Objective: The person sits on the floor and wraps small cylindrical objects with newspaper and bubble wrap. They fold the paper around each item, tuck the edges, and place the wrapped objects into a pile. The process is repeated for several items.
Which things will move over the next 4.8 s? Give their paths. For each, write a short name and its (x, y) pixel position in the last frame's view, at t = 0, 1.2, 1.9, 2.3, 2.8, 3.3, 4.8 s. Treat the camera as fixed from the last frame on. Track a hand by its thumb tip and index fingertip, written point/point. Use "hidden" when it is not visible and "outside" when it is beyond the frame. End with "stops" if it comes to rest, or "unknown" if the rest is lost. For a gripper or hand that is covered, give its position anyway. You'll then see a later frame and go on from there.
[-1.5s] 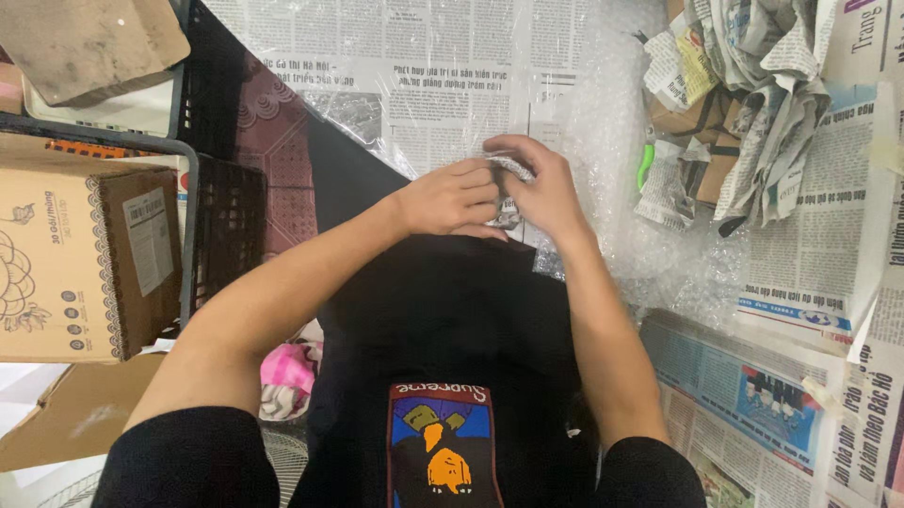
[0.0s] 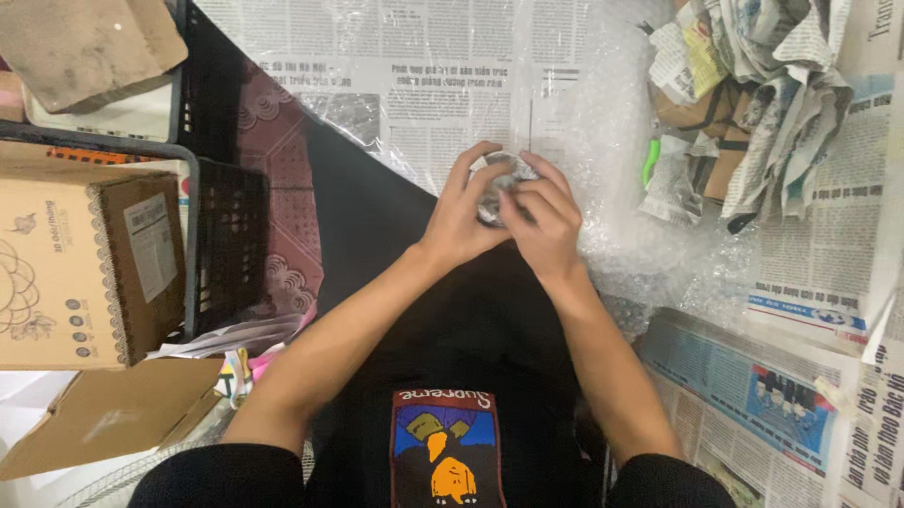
newspaper-wrapped cup: (499, 190) (497, 195) (495, 197) (494, 199) (491, 196) (491, 192) (409, 232)
newspaper scrap with blue headline: hidden (888, 27) (492, 191) (490, 192) hidden hidden hidden
newspaper scrap with blue text and photo: hidden hidden (536, 72) (516, 89) (516, 89) (516, 89) hidden
left hand: (519, 226)/(510, 168) (515, 224)/(505, 170) (517, 231)/(483, 138) (508, 230)/(484, 157) (510, 230)/(482, 142) (508, 226)/(484, 140) (454, 273)/(384, 172)
right hand: (504, 192)/(508, 191) outside/(903, 99) (538, 260)/(521, 248) (534, 261)/(517, 240) (810, 107)/outside (546, 91)/(554, 34) (610, 133)/(628, 141)

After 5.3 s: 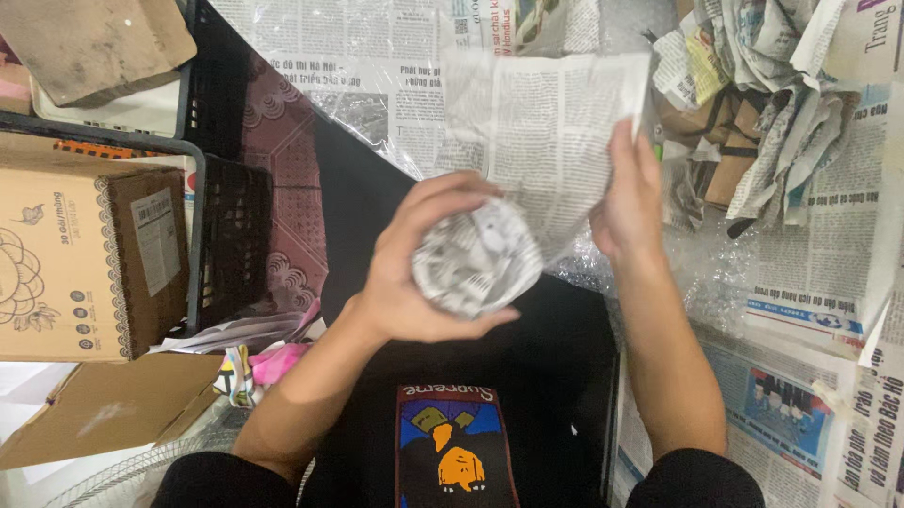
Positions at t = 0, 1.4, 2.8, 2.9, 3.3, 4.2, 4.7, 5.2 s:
newspaper-wrapped cup: (475, 257) hidden (499, 268) (497, 267) (493, 271) (487, 267) (500, 229) (499, 173)
plain text newspaper sheet: (551, 148) (469, 215) (496, 272) (494, 269) (490, 274) (484, 270) (499, 232) (496, 175)
left hand: (510, 312)/(484, 201) (499, 242)/(496, 160) (457, 212)/(517, 204) (466, 214)/(514, 207) (460, 215)/(498, 216) (465, 223)/(497, 224) (467, 188)/(508, 163) (475, 123)/(526, 120)
right hand: (628, 129)/(603, 113) (467, 283)/(498, 186) (477, 292)/(501, 220) (475, 291)/(509, 217) (447, 328)/(517, 241) (460, 287)/(479, 241) (470, 242)/(503, 193) (476, 179)/(506, 125)

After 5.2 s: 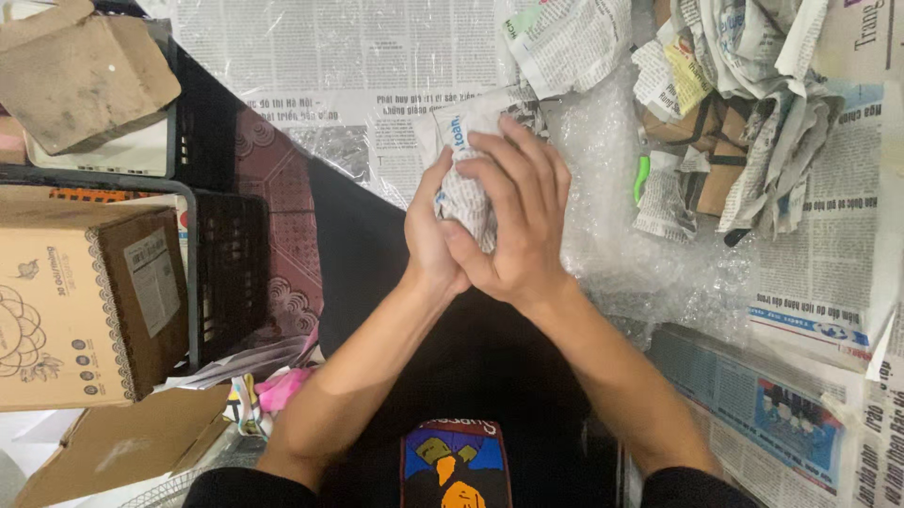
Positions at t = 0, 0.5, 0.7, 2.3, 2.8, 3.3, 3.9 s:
newspaper-wrapped cup: (469, 202) (470, 131) (453, 97) hidden hidden hidden hidden
plain text newspaper sheet: (466, 205) (468, 134) (449, 100) hidden hidden hidden hidden
SAIGON newspaper sheet: (480, 98) (480, 98) (480, 98) (480, 98) (480, 98) (480, 98) (499, 118)
left hand: (442, 150)/(497, 139) (459, 97)/(490, 89) (434, 51)/(471, 41) (453, 3)/outside (458, 10)/outside (448, 22)/outside (450, 21)/outside
right hand: (441, 217)/(467, 159) (451, 124)/(449, 92) (423, 90)/(428, 63) unknown

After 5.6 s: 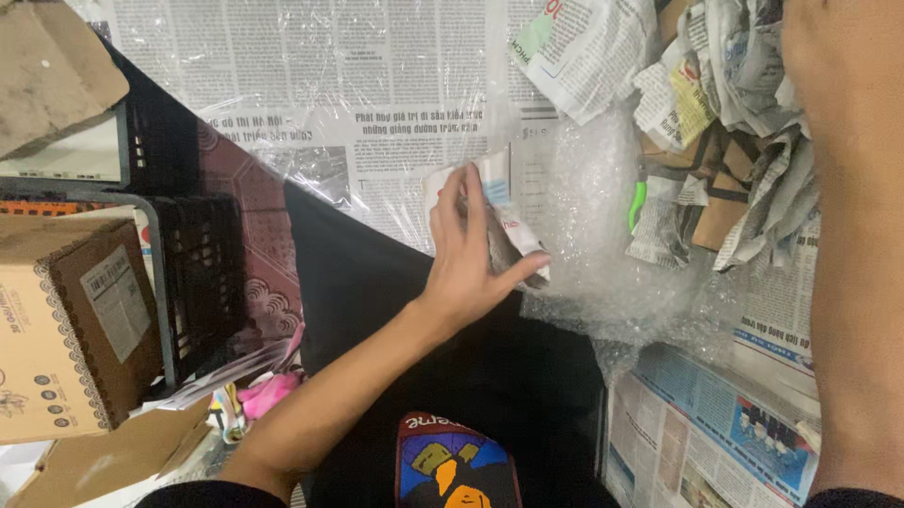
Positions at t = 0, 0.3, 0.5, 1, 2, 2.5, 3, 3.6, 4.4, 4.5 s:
white and blue ceramic cup: hidden hidden hidden hidden hidden hidden hidden (474, 153) (473, 174) (472, 174)
SAIGON newspaper sheet: (494, 223) (508, 213) (519, 229) (569, 176) (453, 152) (453, 158) (453, 158) (453, 158) (470, 197) (470, 197)
left hand: (547, 269)/(469, 171) (558, 264)/(493, 175) (562, 286)/(513, 186) (490, 257)/(489, 248) (483, 230)/(484, 143) (480, 226)/(481, 137) (480, 231)/(472, 132) (368, 160)/(303, 128) (435, 174)/(442, 166) (438, 171)/(439, 155)

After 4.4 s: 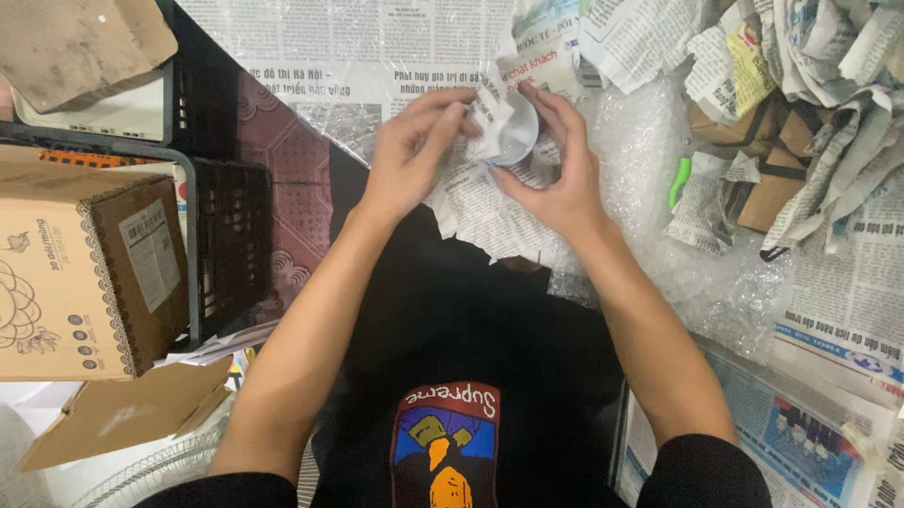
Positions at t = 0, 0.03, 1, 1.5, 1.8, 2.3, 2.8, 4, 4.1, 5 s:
white and blue ceramic cup: (507, 130) (506, 130) (491, 138) (504, 139) (501, 143) (509, 137) (506, 147) (496, 148) (499, 151) (475, 149)
SAIGON newspaper sheet: (501, 158) (501, 158) (514, 160) (509, 170) (508, 176) (515, 177) (510, 181) (495, 150) (498, 151) (477, 153)
left hand: (468, 127)/(476, 120) (471, 124)/(473, 108) (481, 122)/(484, 95) (476, 108)/(476, 95) (474, 118)/(473, 105) (501, 119)/(506, 60) (484, 122)/(498, 101) (472, 141)/(493, 109) (485, 155)/(502, 125) (464, 122)/(443, 121)
right hand: (492, 169)/(542, 90) (492, 170)/(542, 90) (479, 183)/(595, 67) (510, 140)/(507, 112) (522, 121)/(506, 111) (525, 120)/(525, 97) (509, 133)/(531, 69) (505, 146)/(518, 128) (512, 141)/(543, 108) (483, 134)/(489, 110)

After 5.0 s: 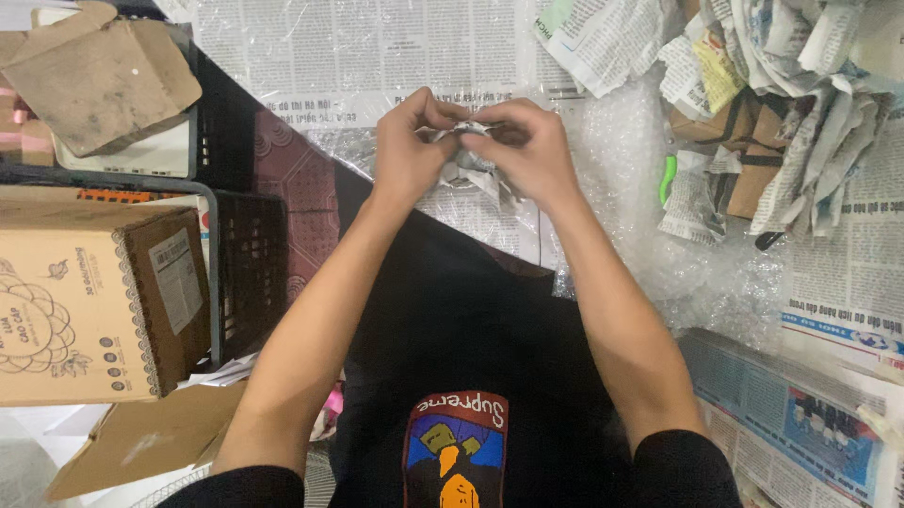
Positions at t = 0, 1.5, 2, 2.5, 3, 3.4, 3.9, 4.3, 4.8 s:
white and blue ceramic cup: (469, 155) (483, 172) (488, 177) (492, 182) (493, 201) (496, 295) (476, 288) (479, 270) (449, 275)
SAIGON newspaper sheet: (472, 161) (483, 172) (488, 177) (492, 182) (493, 201) (496, 295) (476, 288) (479, 270) (449, 275)
green-printed newspaper scrap: (603, 38) (603, 38) (603, 38) (603, 38) (580, 44) (584, 107) (589, 107) hidden hidden
left hand: (458, 132)/(439, 132) (466, 159)/(477, 136) (476, 177)/(492, 123) (466, 177)/(501, 135) (517, 241)/(507, 163) (513, 319)/(509, 252) (509, 308)/(488, 251) (508, 292)/(487, 237) (482, 286)/(447, 240)
right hand: (475, 141)/(480, 119) (499, 165)/(497, 142) (495, 152)/(491, 139) (520, 154)/(515, 129) (628, 49)/(631, 43) (702, 61)/(710, 45) (714, 63)/(728, 43) (900, 113)/(897, 87) (883, 153)/outside

